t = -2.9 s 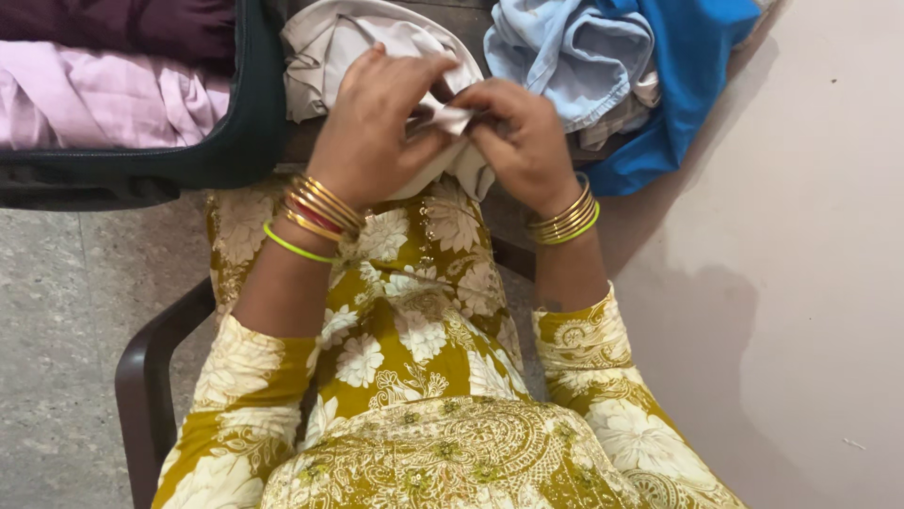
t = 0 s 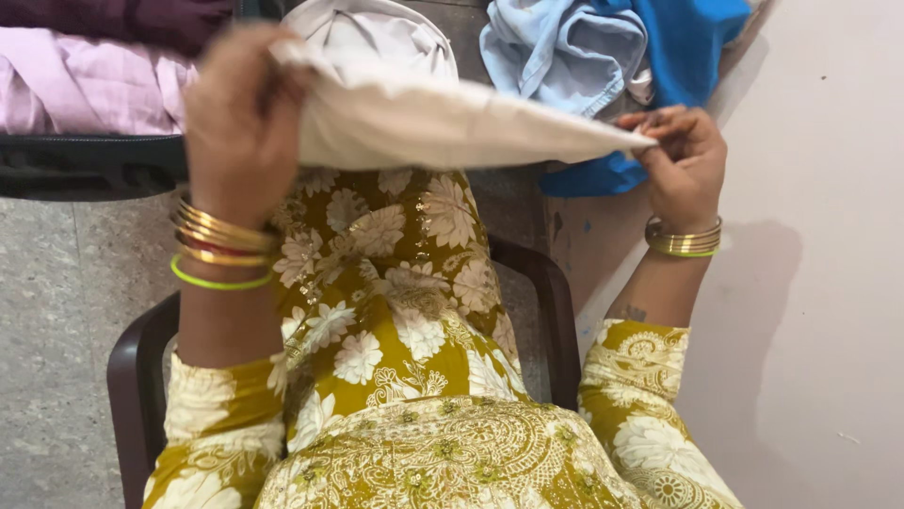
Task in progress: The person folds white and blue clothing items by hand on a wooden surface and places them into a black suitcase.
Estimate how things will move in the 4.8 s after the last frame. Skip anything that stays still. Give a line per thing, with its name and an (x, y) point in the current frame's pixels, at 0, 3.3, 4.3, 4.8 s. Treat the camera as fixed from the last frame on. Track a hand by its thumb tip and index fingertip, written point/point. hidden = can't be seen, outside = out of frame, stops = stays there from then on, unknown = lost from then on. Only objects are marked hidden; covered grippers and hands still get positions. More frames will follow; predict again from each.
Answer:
white trousers: (424, 110) (421, 125) (427, 126) (403, 121)
right hand: (634, 144)/(653, 139) (372, 291)/(367, 269) (399, 237)/(397, 218) (414, 231)/(413, 220)

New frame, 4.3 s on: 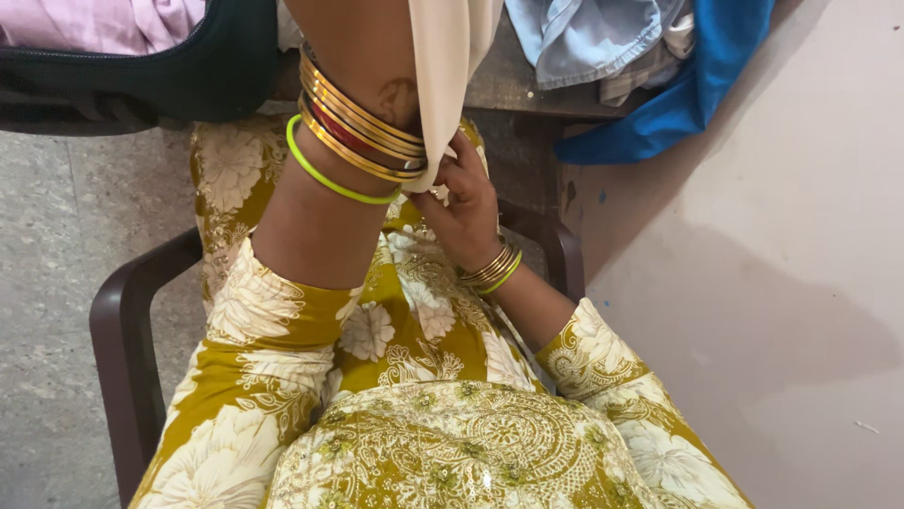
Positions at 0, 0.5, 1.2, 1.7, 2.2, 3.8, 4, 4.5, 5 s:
white trousers: (449, 71) (423, 64) (422, 87) (413, 117) (409, 100) outside outside outside (393, 20)
right hand: (412, 193)/(412, 172) (428, 187)/(429, 175) (650, 161)/(649, 147) (614, 207)/(605, 189) (598, 181)/(585, 166) outside outside (557, 91)/(548, 83) (532, 118)/(522, 98)

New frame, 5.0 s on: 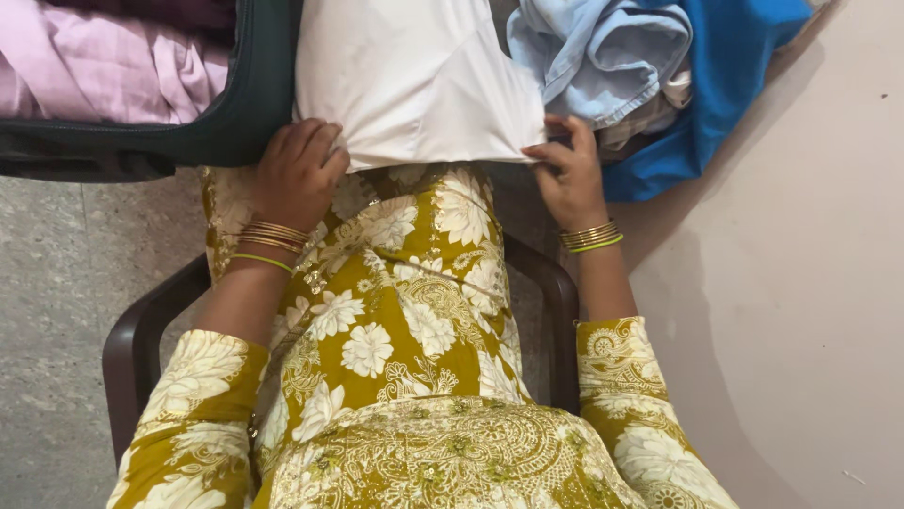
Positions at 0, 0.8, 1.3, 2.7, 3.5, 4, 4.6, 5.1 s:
white trousers: (407, 82) (391, 90) (398, 87) (401, 91) (394, 99) (399, 87) (377, 83) (391, 73)
left hand: (339, 160)/(340, 152) (305, 148)/(307, 154) (310, 153)/(312, 155) (317, 157)/(319, 157) (314, 157)/(318, 160) (328, 159)/(335, 157) (339, 158)/(345, 152) (352, 144)/(367, 128)
right hand: (538, 168)/(528, 150) (518, 83)/(515, 75) (516, 90)/(526, 80) (539, 75)/(543, 64) (504, 119)/(515, 115) (516, 111)/(533, 79) (478, 41)/(483, 9) (410, 159)/(394, 125)

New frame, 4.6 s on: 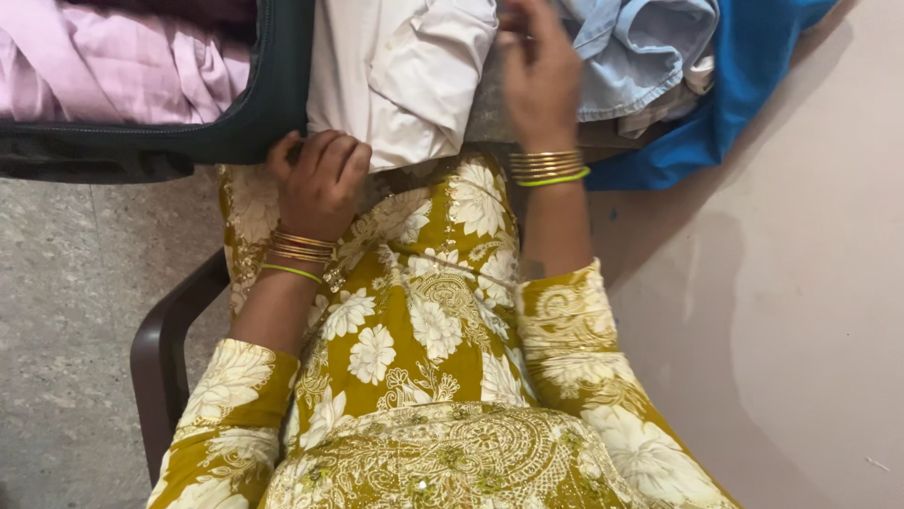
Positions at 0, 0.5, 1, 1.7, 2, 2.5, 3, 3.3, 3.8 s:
white trousers: (398, 78) (413, 67) (433, 69) (431, 78) (435, 75) (436, 75) (437, 82) (443, 98) (439, 93)
left hand: (358, 156)/(365, 149) (373, 142)/(388, 126) (396, 157)/(417, 136) (368, 116)/(371, 48) (336, 58)/(350, 21) (386, 116)/(395, 99) (372, 127)/(380, 120) (372, 101)/(363, 71) (383, 116)/(353, 58)
right hand: (504, 33)/outside (431, 155)/(415, 120) (476, 157)/(471, 146) (491, 133)/(487, 109) (529, 80)/(546, 43) (503, 128)/(498, 97) (513, 125)/(510, 109) (523, 111)/(526, 97) (531, 91)/(548, 68)

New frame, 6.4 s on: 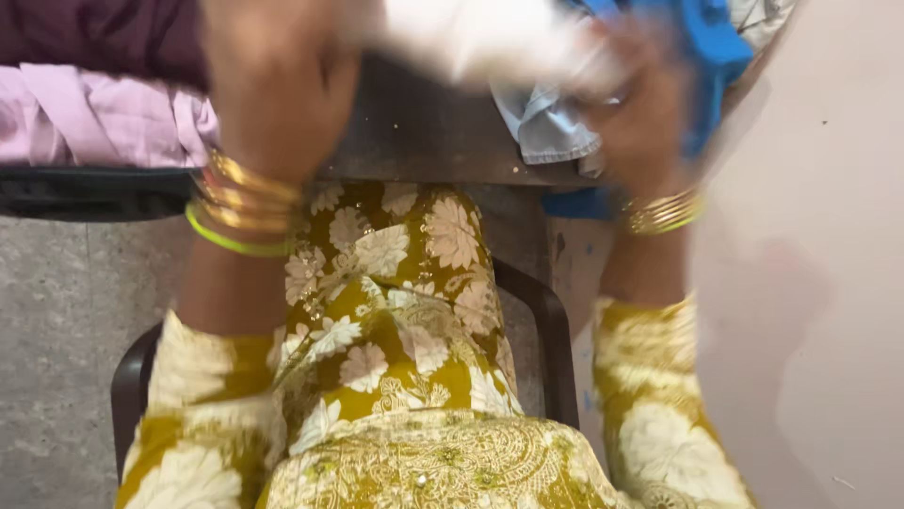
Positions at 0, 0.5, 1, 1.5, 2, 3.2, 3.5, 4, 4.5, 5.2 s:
white trousers: (473, 35) (393, 159) (394, 169) (392, 162) (390, 162) (392, 153) (394, 156) stops
right hand: (574, 101)/(592, 43) (466, 221)/(452, 199) (465, 202)/(468, 173) (465, 171)/(485, 151) (452, 207)/(456, 173) (466, 159)/(474, 144) (465, 156)/(483, 143) (461, 173)/(471, 143) (457, 200)/(441, 157) (468, 165)/(483, 140)

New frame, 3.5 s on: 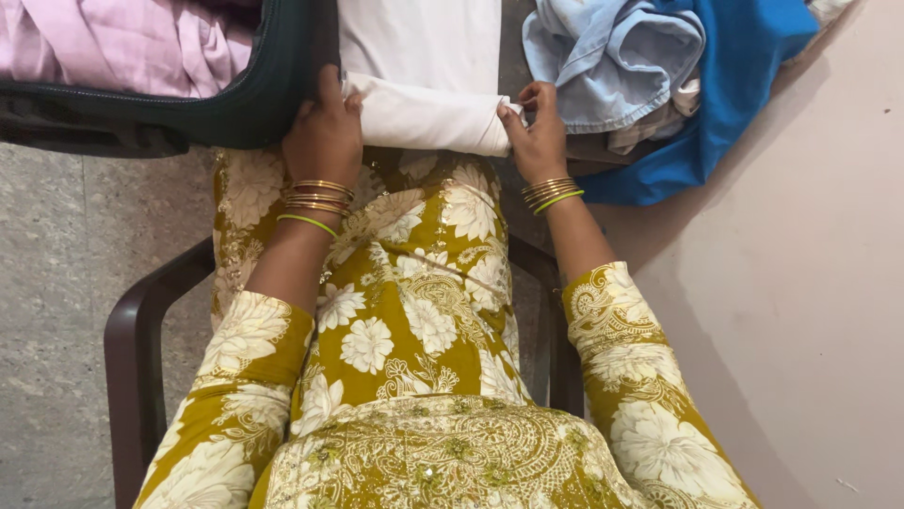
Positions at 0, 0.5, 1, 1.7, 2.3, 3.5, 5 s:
left hand: (356, 98)/(333, 72) (365, 114)/(347, 84) (353, 129)/(377, 104) (364, 111)/(331, 70) (379, 141)/(355, 97) (369, 88)/(345, 55) (372, 120)/(385, 76)
right hand: (503, 107)/(525, 94) (499, 125)/(514, 92) (490, 156)/(479, 105) (507, 117)/(526, 90) (492, 142)/(523, 103) (517, 104)/(537, 90) (502, 137)/(510, 87)

